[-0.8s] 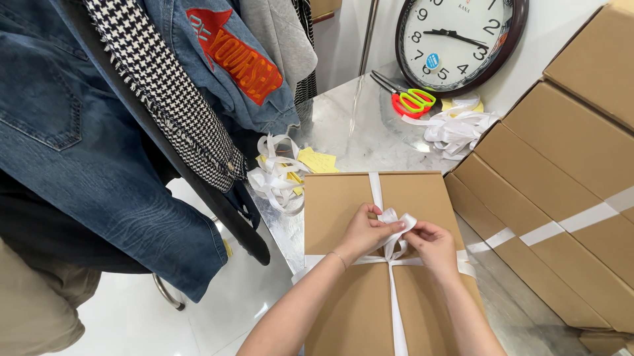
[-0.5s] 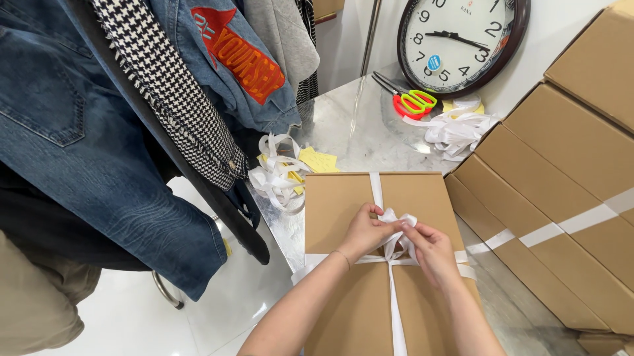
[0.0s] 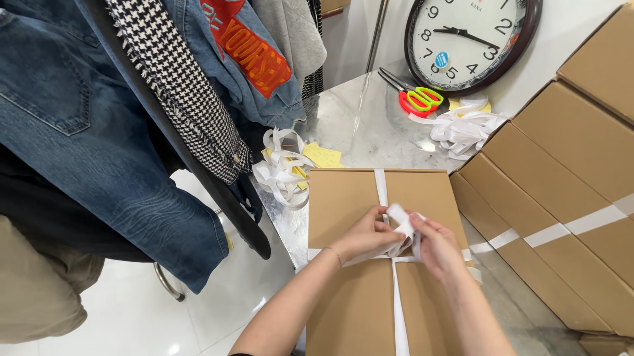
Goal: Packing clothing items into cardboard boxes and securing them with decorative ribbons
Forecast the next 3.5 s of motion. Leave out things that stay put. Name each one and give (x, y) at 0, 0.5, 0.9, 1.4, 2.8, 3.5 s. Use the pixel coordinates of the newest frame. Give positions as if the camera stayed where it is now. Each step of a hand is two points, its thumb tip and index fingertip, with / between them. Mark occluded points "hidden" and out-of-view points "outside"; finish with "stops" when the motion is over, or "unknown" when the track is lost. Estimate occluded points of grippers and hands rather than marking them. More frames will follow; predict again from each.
white ribbon tied in a bow: (399, 237) (398, 252) (394, 248) (394, 246) (392, 255) (397, 254)
left hand: (405, 239)/(395, 217) (390, 244)/(399, 230) (389, 240)/(395, 236) (369, 231)/(365, 234) (346, 269)/(343, 270) (321, 262)/(317, 253)
right hand: (410, 217)/(408, 214) (411, 251)/(406, 252) (406, 242)/(399, 241) (433, 247)/(428, 241) (466, 260)/(463, 254) (482, 272)/(488, 268)

